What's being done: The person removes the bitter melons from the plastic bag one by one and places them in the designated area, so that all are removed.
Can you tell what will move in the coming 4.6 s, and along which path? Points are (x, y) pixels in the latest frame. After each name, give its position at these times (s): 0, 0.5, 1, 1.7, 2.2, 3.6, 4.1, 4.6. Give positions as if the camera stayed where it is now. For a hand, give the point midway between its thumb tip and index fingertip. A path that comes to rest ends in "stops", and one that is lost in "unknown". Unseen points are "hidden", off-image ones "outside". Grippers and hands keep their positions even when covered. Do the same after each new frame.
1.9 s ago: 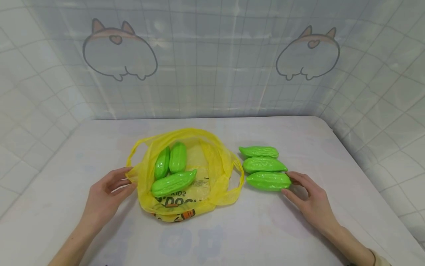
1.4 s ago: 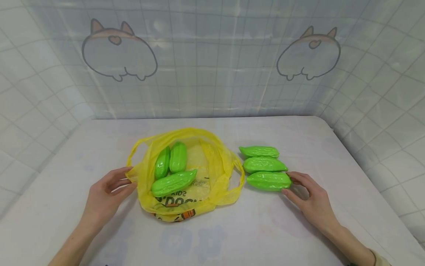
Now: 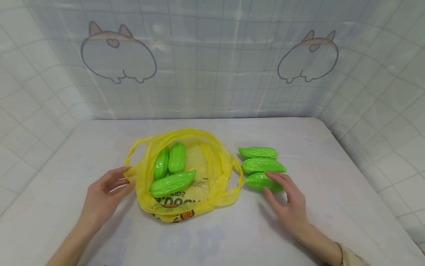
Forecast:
green bitter melon: (172, 183) (172, 183) (172, 183) (172, 183) (173, 184) (183, 185) (195, 184) (209, 179)
right hand: (262, 184) (237, 184) (210, 185) (189, 180) (182, 177) (194, 183) (207, 181) (222, 179)

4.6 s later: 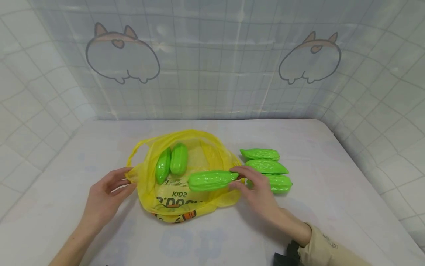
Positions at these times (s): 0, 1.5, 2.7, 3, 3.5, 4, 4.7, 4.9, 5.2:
green bitter melon: (211, 180) (274, 161) (304, 155) (304, 157) stops
right hand: (224, 180) (289, 163) (319, 157) (317, 160) (314, 159) (314, 158) (315, 157) (317, 157) (326, 153)

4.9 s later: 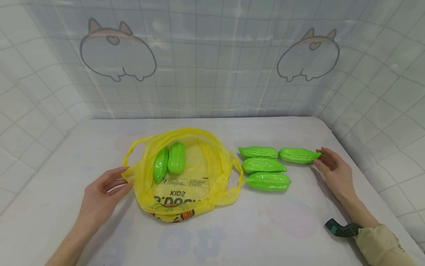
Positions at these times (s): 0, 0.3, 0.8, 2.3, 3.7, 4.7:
right hand: (315, 155) (324, 151) (315, 151) (207, 163) (171, 165) (170, 166)

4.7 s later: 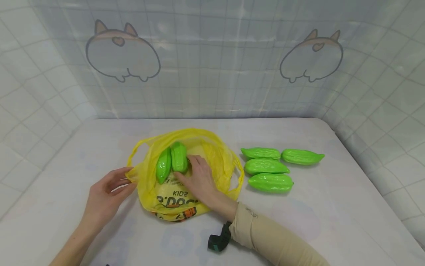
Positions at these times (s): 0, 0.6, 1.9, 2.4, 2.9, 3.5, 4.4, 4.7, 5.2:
green bitter melon: (179, 157) (178, 157) (185, 157) (190, 157) (195, 161) (198, 164) (215, 169) (224, 169) (238, 166)
right hand: (173, 166) (176, 166) (184, 163) (194, 163) (200, 165) (207, 167) (226, 171) (235, 171) (250, 170)

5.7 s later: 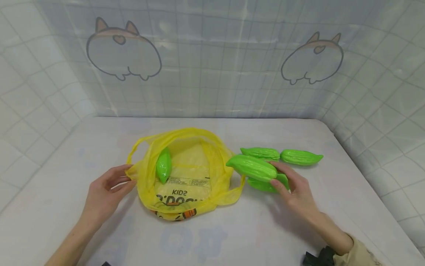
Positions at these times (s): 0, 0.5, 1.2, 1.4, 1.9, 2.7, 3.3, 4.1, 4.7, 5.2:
green bitter melon: (252, 167) (269, 166) (297, 165) (306, 165) (312, 166) (313, 175) (311, 171) stops
right hand: (266, 174) (283, 173) (312, 170) (320, 170) (328, 171) (325, 175) (324, 174) (324, 174) (331, 169) (329, 166)

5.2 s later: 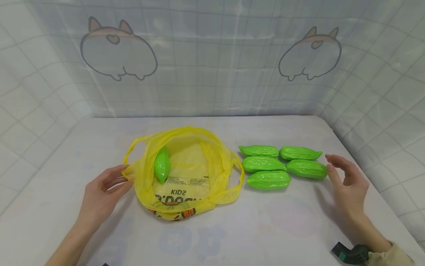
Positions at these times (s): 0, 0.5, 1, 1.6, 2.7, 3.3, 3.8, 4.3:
right hand: (327, 162) (289, 168) (253, 175) (213, 180) (170, 175) (163, 170) (155, 169) (153, 172)

